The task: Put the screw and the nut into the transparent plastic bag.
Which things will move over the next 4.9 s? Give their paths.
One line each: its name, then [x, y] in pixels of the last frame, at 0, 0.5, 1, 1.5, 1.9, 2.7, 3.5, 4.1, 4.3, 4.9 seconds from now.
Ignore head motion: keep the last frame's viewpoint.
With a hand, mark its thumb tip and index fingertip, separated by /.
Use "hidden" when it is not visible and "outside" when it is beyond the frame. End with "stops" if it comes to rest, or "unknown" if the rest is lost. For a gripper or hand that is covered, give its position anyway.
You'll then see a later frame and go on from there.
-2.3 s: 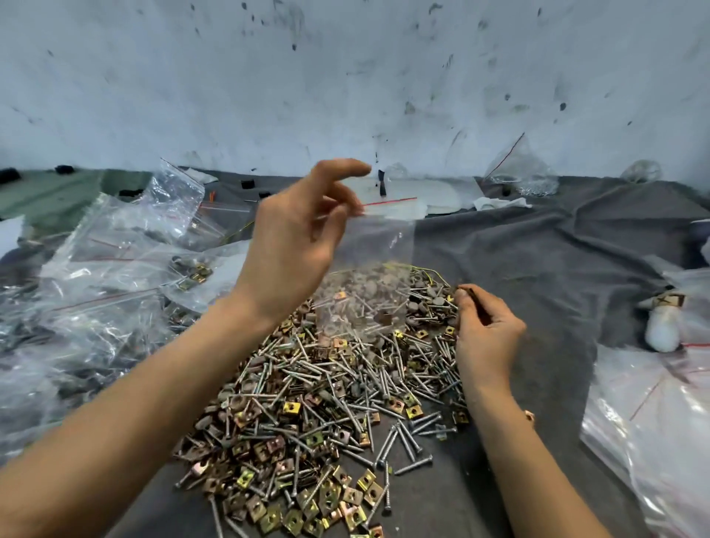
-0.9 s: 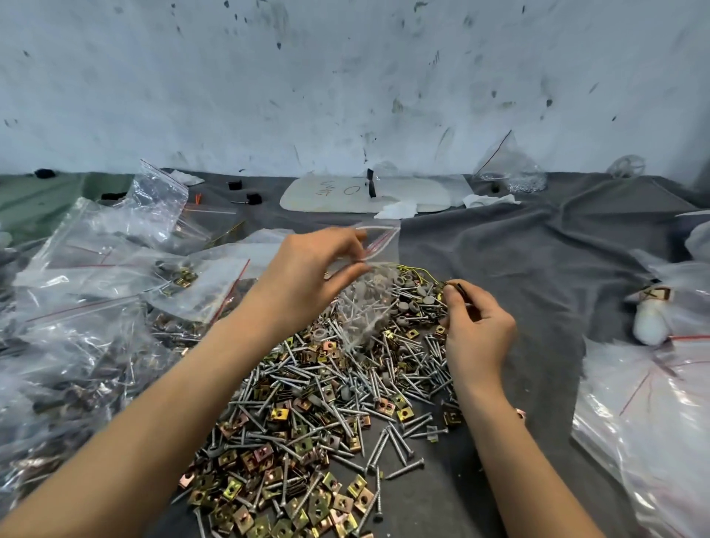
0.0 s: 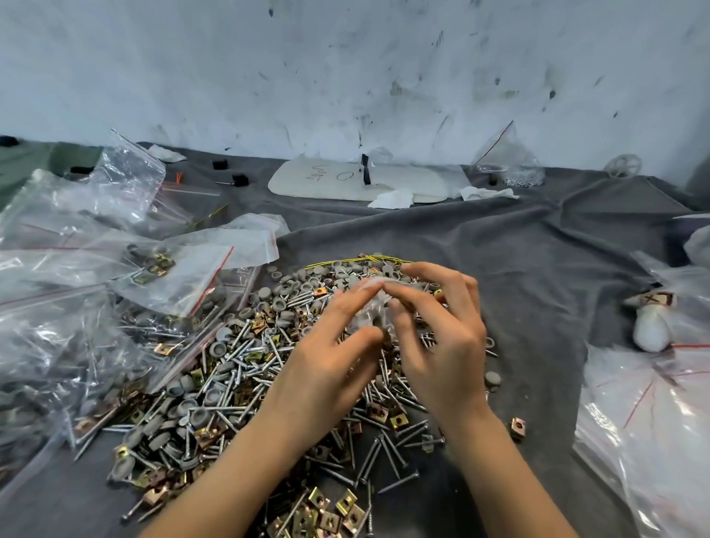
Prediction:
clear zip bag filled with screws and caps: [375, 311] [372, 316] [353, 296] [355, 297] [359, 299] [376, 312] [374, 284] [341, 279] [341, 280] [354, 279]
left hand: [377, 343]/[377, 338] [380, 353]/[379, 347] [331, 317]/[336, 306] [329, 318]/[334, 308] [356, 327]/[352, 288] [368, 338]/[372, 328] [360, 257]/[364, 246] [327, 246]/[329, 242] [335, 250]/[337, 247] [355, 252]/[357, 249]
right hand: [401, 293]/[393, 279] [388, 296]/[386, 289] [402, 332]/[399, 333] [387, 367]/[385, 358] [382, 324]/[383, 308] [397, 292]/[392, 283] [447, 309]/[443, 301] [411, 298]/[403, 294] [413, 243]/[408, 232] [429, 268]/[425, 263]

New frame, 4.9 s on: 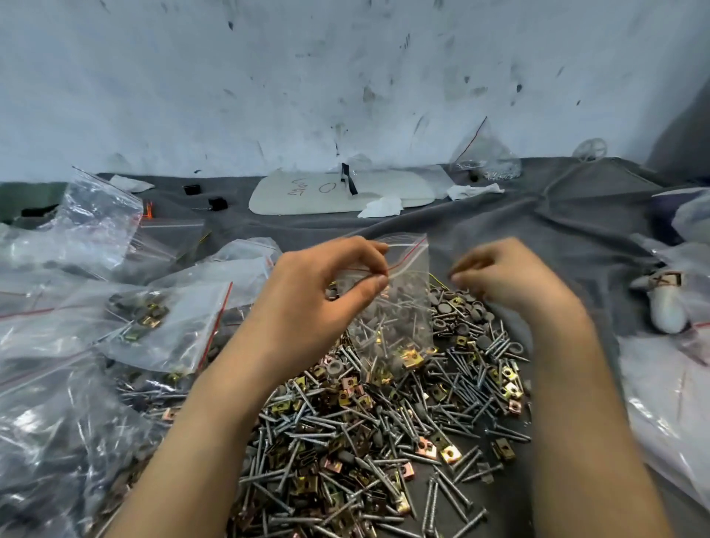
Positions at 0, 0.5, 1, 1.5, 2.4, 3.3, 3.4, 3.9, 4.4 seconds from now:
clear zip bag filled with screws and caps: [393, 308] [399, 315] [400, 316] [405, 317] [406, 317] [413, 382] [418, 381] [408, 362] [366, 301]
left hand: [389, 278]/[393, 275] [394, 287]/[398, 284] [397, 289]/[401, 286] [402, 288]/[404, 287] [405, 293]/[407, 290] [398, 347]/[400, 349] [398, 341]/[397, 342] [385, 338]/[387, 333] [367, 250]/[359, 244]
right hand: [449, 279]/[443, 273] [427, 329]/[427, 321] [450, 345]/[428, 335] [448, 342]/[431, 332] [467, 302]/[473, 299] [397, 301]/[392, 284] [407, 305]/[402, 286] [408, 237]/[414, 244] [400, 325]/[394, 317]

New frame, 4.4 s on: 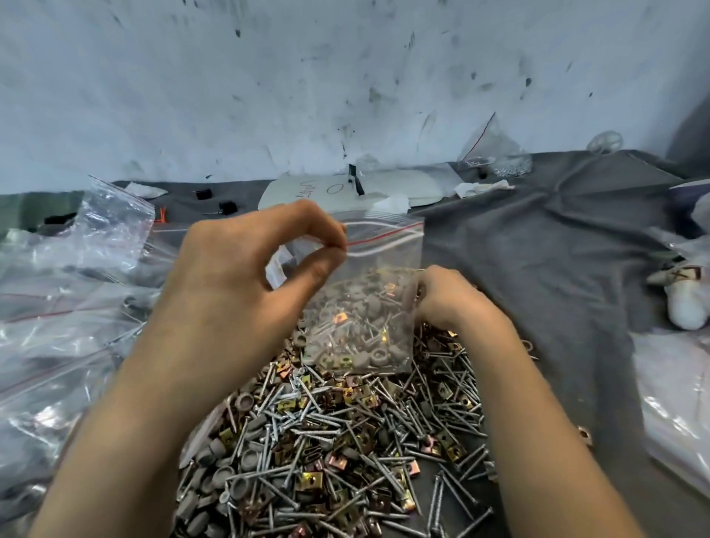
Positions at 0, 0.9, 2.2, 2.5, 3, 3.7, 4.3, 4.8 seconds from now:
clear zip bag filled with screws and caps: [362, 297] [348, 312] [347, 313] [344, 313] [342, 316] [339, 314] [343, 305] [346, 307]
left hand: [362, 247]/[354, 241] [349, 266]/[351, 265] [348, 269]/[349, 268] [344, 265]/[346, 264] [342, 266]/[347, 264] [309, 257]/[316, 178] [308, 254]/[319, 178] [323, 263]/[339, 195]
right hand: [406, 324]/[400, 315] [391, 254]/[379, 252] [386, 259]/[380, 257] [368, 294]/[372, 291] [344, 216]/[351, 209] [368, 269]/[373, 263] [364, 255]/[372, 252] [350, 264]/[352, 257]

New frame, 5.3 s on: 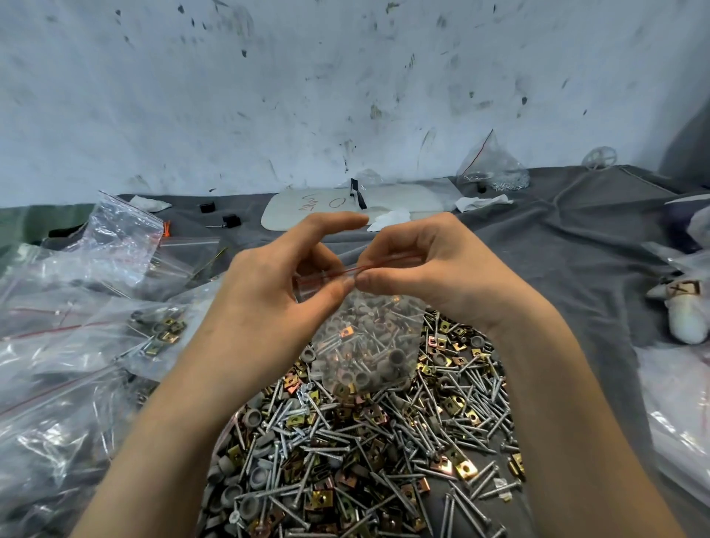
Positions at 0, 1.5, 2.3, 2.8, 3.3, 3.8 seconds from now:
clear zip bag filled with screws and caps: [364, 327] [367, 340] [353, 371] [362, 344] [364, 330] [358, 338]
left hand: [358, 280]/[377, 218] [366, 289]/[321, 317] [380, 296]/[333, 325] [356, 281]/[324, 301] [345, 271]/[328, 286] [351, 282]/[335, 296]
right hand: [352, 288]/[357, 283] [383, 294]/[418, 297] [354, 308]/[357, 314] [361, 292]/[369, 294] [356, 282]/[362, 279] [342, 289]/[350, 284]

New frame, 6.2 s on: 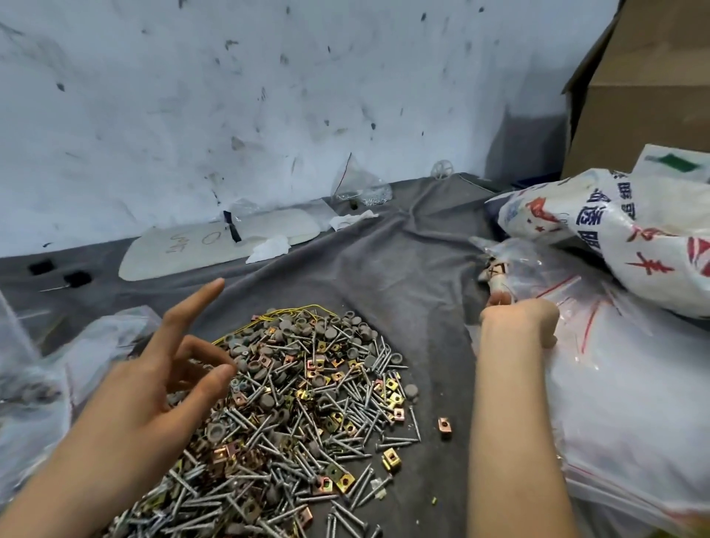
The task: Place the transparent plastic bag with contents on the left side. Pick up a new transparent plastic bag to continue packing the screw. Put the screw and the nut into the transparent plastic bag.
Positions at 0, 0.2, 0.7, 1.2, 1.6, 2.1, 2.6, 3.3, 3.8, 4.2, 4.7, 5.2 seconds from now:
clear zip bag with red strip: hidden hidden hidden [523, 317] [531, 248] [513, 245] [173, 319] [154, 379] [179, 411] [193, 358] [140, 347] [169, 345]
left hand: [225, 383]/[213, 283] [228, 378]/[216, 285] [230, 361]/[223, 283] [198, 374]/[217, 288] [191, 359]/[217, 302] [209, 377]/[246, 329] [136, 308]/[164, 298] [180, 330]/[171, 350] [189, 355]/[165, 373] [150, 390]/[166, 420] [88, 332]/[125, 325] [113, 369]/[122, 389]

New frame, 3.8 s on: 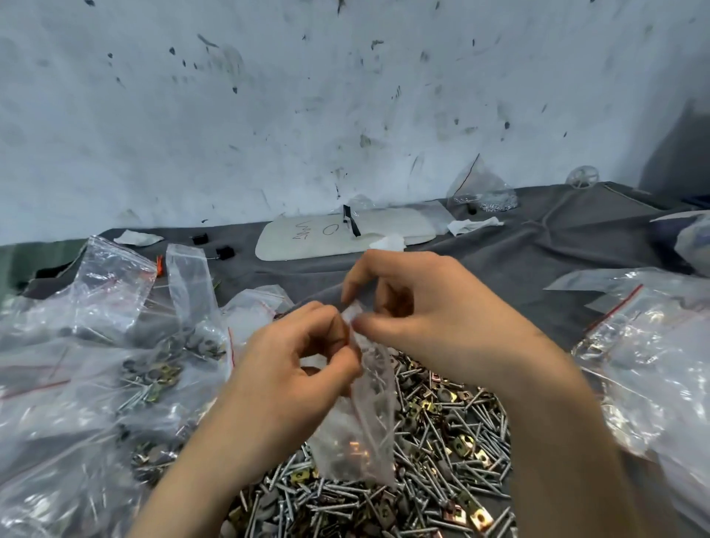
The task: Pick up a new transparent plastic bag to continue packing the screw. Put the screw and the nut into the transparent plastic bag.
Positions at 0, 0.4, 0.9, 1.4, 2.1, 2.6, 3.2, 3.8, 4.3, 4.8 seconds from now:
clear zip bag with red strip: [355, 405] [364, 353] [337, 337] [360, 340] [337, 337] [335, 335] [381, 344] [358, 350] stops
left hand: [366, 351]/[343, 363] [355, 384]/[351, 413] [303, 315]/[323, 312] [316, 353]/[317, 373] [288, 310]/[298, 333] [281, 301]/[295, 330] [306, 336]/[314, 345] [311, 334]/[315, 348] stops
right hand: [357, 319]/[337, 304] [383, 294]/[390, 298] [402, 356]/[398, 350] [397, 246]/[396, 215] [396, 231]/[384, 224] [422, 356]/[420, 355] [391, 256]/[399, 250] [408, 232]/[403, 232] [429, 345]/[422, 351] [438, 341]/[438, 346]

